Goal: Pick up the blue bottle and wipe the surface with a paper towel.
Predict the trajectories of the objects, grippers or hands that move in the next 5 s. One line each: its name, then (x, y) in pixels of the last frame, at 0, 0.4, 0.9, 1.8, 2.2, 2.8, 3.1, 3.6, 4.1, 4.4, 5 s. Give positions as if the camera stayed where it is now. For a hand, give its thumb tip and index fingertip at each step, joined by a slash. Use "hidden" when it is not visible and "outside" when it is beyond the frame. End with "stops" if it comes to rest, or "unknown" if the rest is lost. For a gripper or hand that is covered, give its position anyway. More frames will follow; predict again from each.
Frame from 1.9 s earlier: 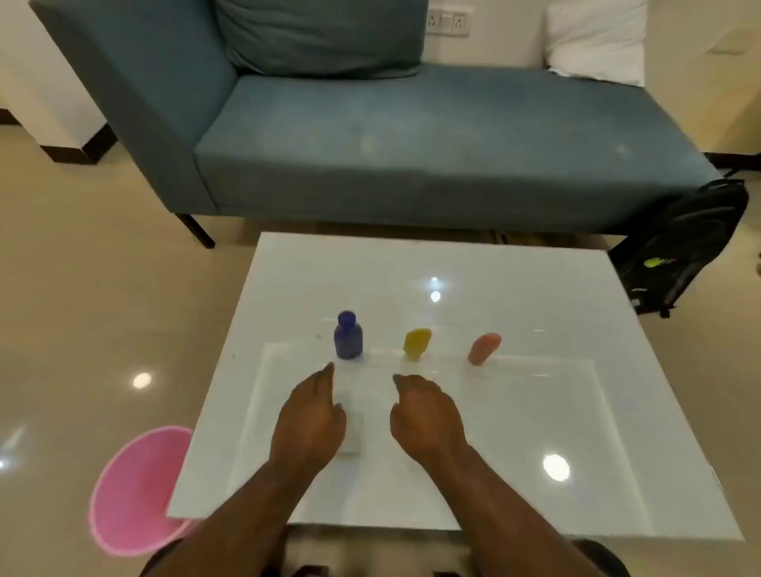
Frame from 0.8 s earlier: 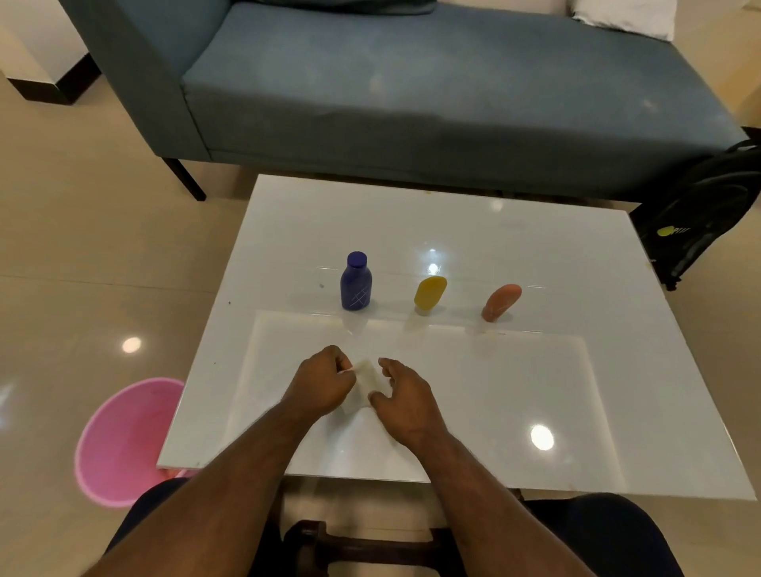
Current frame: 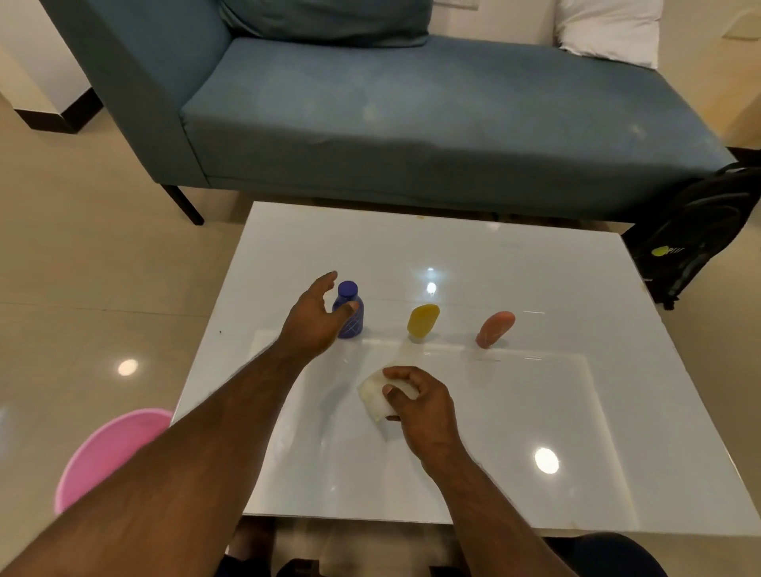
blue plastic bottle: (348, 310) (335, 362) (345, 516) (340, 539) (343, 551) (342, 524) (341, 515) (339, 505) (330, 500) (328, 494) (325, 495)
white paper towel: (382, 394) (385, 382) (346, 499) (326, 553) (326, 529) (345, 519) (340, 536) (343, 521) (335, 544) (340, 554) outside
left hand: (351, 302)/(338, 279) (326, 321)/(327, 325) (305, 460)/(362, 464) (316, 501)/(365, 510) (307, 504)/(368, 508) (304, 503)/(364, 497) (306, 502)/(366, 502) (309, 500)/(362, 498) (302, 495)/(361, 495) (292, 492)/(353, 484) (290, 493)/(347, 485)
right hand: (389, 384)/(390, 369) (396, 375)/(400, 354) (366, 489)/(355, 456) outside/(317, 562) (347, 566)/(331, 535) outside/(329, 529) outside/(332, 548) (353, 561)/(334, 541) outside/(322, 562) outside/(328, 573) outside

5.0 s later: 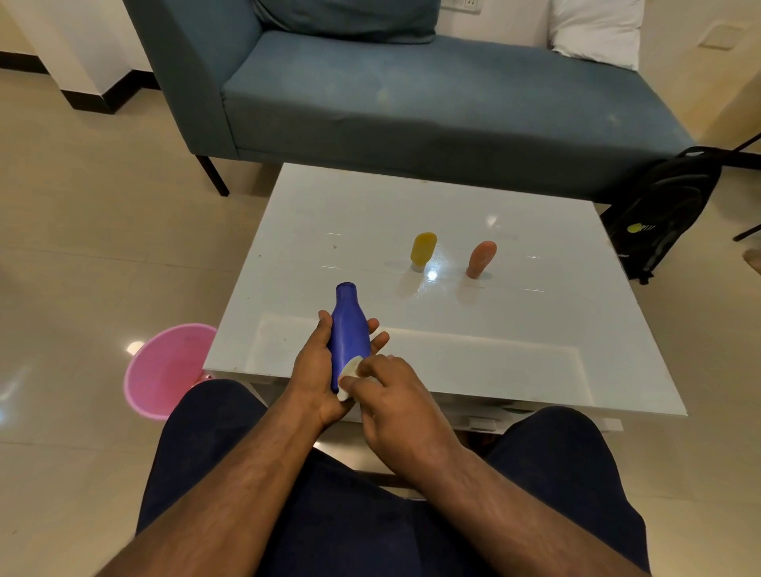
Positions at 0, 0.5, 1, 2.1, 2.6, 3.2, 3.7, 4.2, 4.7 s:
blue plastic bottle: (350, 340) (357, 338) (357, 349) (354, 340) (362, 344) (364, 351) (368, 352) (363, 348) (363, 344)
white paper towel: (350, 375) (346, 372) (350, 337) (368, 362) (375, 315) (365, 321) (378, 303) (358, 330) (368, 327)
left hand: (330, 316)/(367, 323) (315, 316)/(365, 321) (322, 316)/(374, 324) (339, 317)/(372, 326) (351, 320)/(378, 329) (351, 323)/(379, 335) (345, 321)/(380, 337) (335, 318)/(375, 326) (327, 317)/(372, 324)
right hand: (358, 402)/(342, 379) (350, 414)/(336, 380) (353, 358)/(344, 339) (376, 380)/(360, 364) (385, 332)/(368, 327) (370, 329)/(361, 328) (386, 318)/(376, 299) (369, 343)/(358, 332) (371, 338)/(361, 330)

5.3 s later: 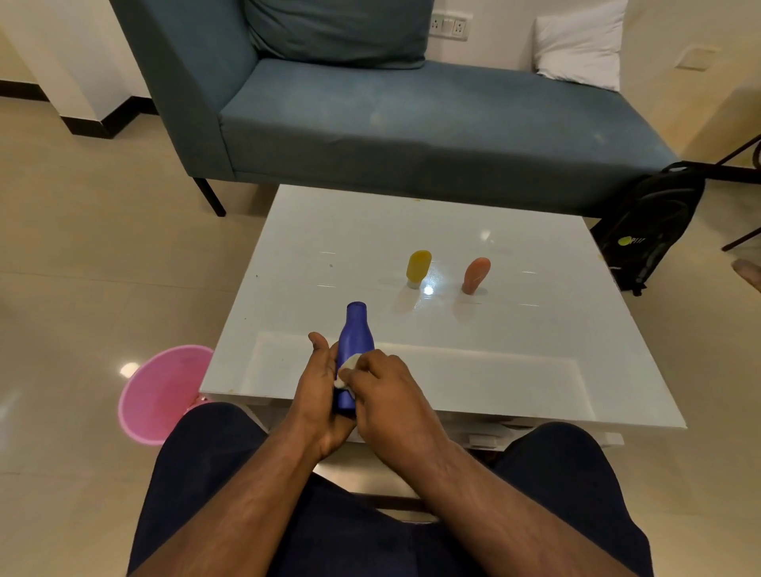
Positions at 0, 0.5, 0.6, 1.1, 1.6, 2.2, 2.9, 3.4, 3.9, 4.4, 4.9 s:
blue plastic bottle: (354, 356) (344, 353) (341, 355) (338, 355) (353, 355) (353, 354) (355, 352) (358, 354) (364, 371) (360, 362) (357, 359)
white paper towel: (347, 370) (344, 386) (352, 383) (355, 380) (367, 353) (366, 352) (349, 365) (347, 369) (361, 339) (368, 351) (373, 351)
left hand: (319, 336)/(367, 345) (329, 338)/(362, 350) (326, 339)/(357, 348) (326, 342)/(352, 344) (339, 343)/(367, 343) (342, 341)/(364, 342) (326, 337)/(366, 340) (323, 336)/(369, 341) (341, 342)/(377, 355) (347, 341)/(373, 350) (348, 340)/(372, 350)
right hand: (350, 386)/(339, 367) (351, 408)/(338, 389) (363, 399)/(354, 385) (364, 391)/(356, 379) (369, 345)/(362, 340) (371, 346)/(361, 343) (354, 392)/(344, 372) (352, 384)/(343, 370) (374, 354)/(360, 340) (369, 359)/(365, 346) (384, 348)/(370, 342)

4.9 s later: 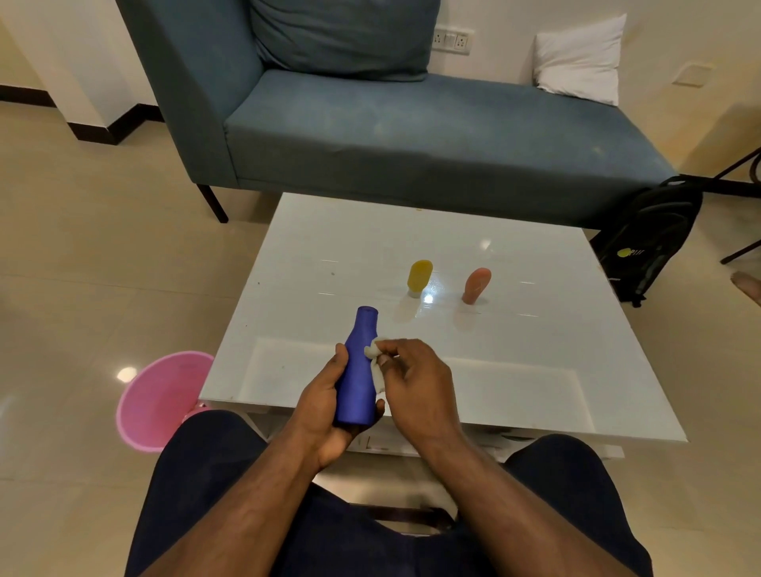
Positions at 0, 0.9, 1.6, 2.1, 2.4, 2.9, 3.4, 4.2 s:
white paper towel: (376, 360) (360, 360) (342, 384) (357, 352) (357, 352) (374, 331) (358, 358) (349, 382)
right hand: (387, 358)/(372, 352) (366, 356)/(356, 348) (346, 404)/(336, 389) (357, 365)/(351, 351) (359, 361)/(357, 341) (377, 345)/(376, 322) (357, 375)/(353, 358) (353, 396)/(347, 375)

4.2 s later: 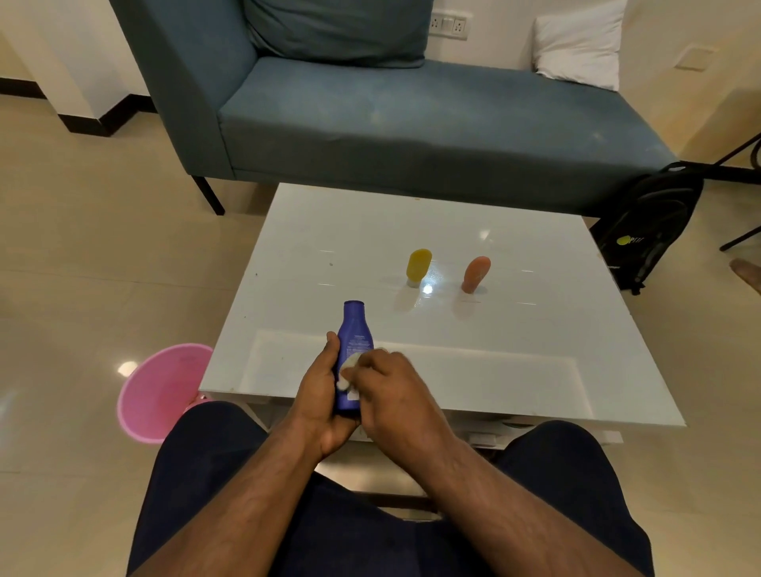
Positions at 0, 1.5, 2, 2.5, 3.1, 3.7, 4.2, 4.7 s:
blue plastic bottle: (353, 356) (350, 368) (349, 361) (356, 359) (363, 358) (367, 362) stops
white paper towel: (348, 371) (357, 393) (377, 397) (371, 387) (375, 373) (376, 364) (382, 342) (378, 341)
left hand: (339, 336)/(378, 351) (349, 351)/(375, 362) (349, 345)/(366, 349) (354, 341)/(369, 355) (359, 340)/(373, 346) stops
right hand: (353, 386)/(346, 365) (367, 408)/(355, 395) (387, 387)/(375, 383) (372, 400)/(366, 386) (377, 381)/(371, 368) (377, 368)/(374, 357) (386, 335)/(385, 332) (379, 336)/(377, 332)

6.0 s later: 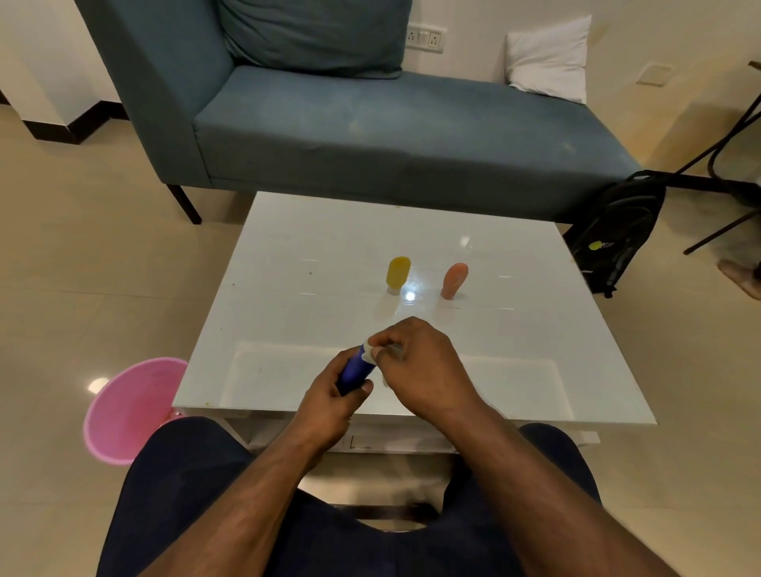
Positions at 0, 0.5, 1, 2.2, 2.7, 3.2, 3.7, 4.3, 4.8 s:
blue plastic bottle: (356, 371) (359, 377) (360, 377) (362, 359) (362, 376) (356, 376) (353, 369) (346, 363) (342, 358)
white paper towel: (370, 353) (372, 361) (380, 361) (402, 344) (371, 347) (350, 355) (355, 350) (355, 378) (340, 393)
left hand: (370, 383)/(367, 350) (367, 392)/(371, 361) (367, 393)/(372, 362) (370, 373)/(364, 352) (386, 389)/(366, 354) (335, 353)/(373, 370) (323, 345)/(368, 370) (327, 346)/(360, 367) (319, 346)/(358, 367)
right hand: (380, 343)/(368, 343) (379, 352)/(370, 354) (389, 361)/(376, 356) (395, 329)/(392, 318) (378, 342)/(370, 338) (357, 362)/(350, 348) (358, 351)/(358, 346) (359, 373)/(358, 368) (341, 402)/(334, 388)

